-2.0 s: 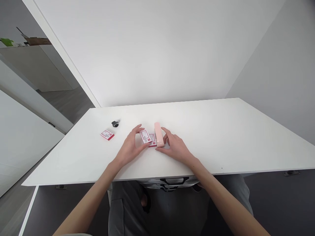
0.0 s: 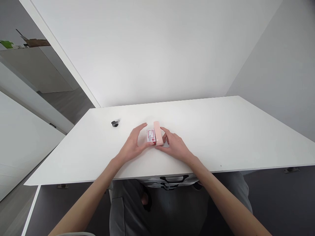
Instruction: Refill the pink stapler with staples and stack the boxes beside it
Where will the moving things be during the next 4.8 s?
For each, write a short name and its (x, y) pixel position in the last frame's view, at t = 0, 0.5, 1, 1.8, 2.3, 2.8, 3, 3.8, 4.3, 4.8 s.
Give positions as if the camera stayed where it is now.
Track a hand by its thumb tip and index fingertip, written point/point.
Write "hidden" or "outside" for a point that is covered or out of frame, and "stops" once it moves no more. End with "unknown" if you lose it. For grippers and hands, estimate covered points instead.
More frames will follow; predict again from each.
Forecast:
small black staple remover: (115, 123) (114, 123) (136, 124) (150, 127) (151, 128) stops
left hand: (151, 142)/(147, 125) (117, 124)/(117, 119) (140, 125)/(141, 122) (145, 122)/(149, 123) (145, 121)/(149, 124) (142, 124)/(146, 125) (142, 132)/(144, 131) (153, 153)/(149, 133) (109, 131)/(108, 126) (110, 132)/(109, 127)
right hand: (157, 147)/(159, 129) (157, 147)/(159, 129) (157, 147)/(159, 129) (157, 147)/(159, 129) (157, 147)/(158, 129) (157, 147)/(159, 129) (157, 147)/(159, 129) (160, 153)/(167, 138) (119, 160)/(125, 146) (128, 132)/(138, 124)

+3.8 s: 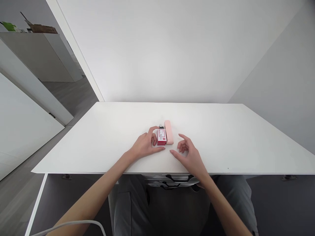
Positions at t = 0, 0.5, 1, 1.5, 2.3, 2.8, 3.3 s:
pink stapler: (169, 132) (169, 132) (169, 132) (169, 132) (204, 134) (232, 134) (249, 133)
small black staple remover: (161, 127) (161, 127) (161, 127) (161, 127) (190, 128) (214, 131) (230, 129)
red and white staple box: (162, 135) (162, 135) (162, 135) (162, 135) (197, 136) (228, 138) (245, 137)
red and white staple box: (162, 143) (162, 143) (162, 143) (162, 143) (196, 144) (225, 143) (241, 142)
red and white staple box: (162, 145) (162, 145) (162, 145) (162, 145) (197, 146) (224, 145) (240, 144)
left hand: (164, 149)/(160, 130) (120, 125)/(118, 120) (120, 125)/(120, 121) (121, 125)/(120, 121) (122, 123)/(121, 119) stops
right hand: (172, 149)/(178, 135) (129, 153)/(134, 141) (137, 127)/(147, 120) (142, 126)/(153, 119) (167, 128)/(174, 121) (189, 132)/(191, 123) (205, 129)/(206, 120)

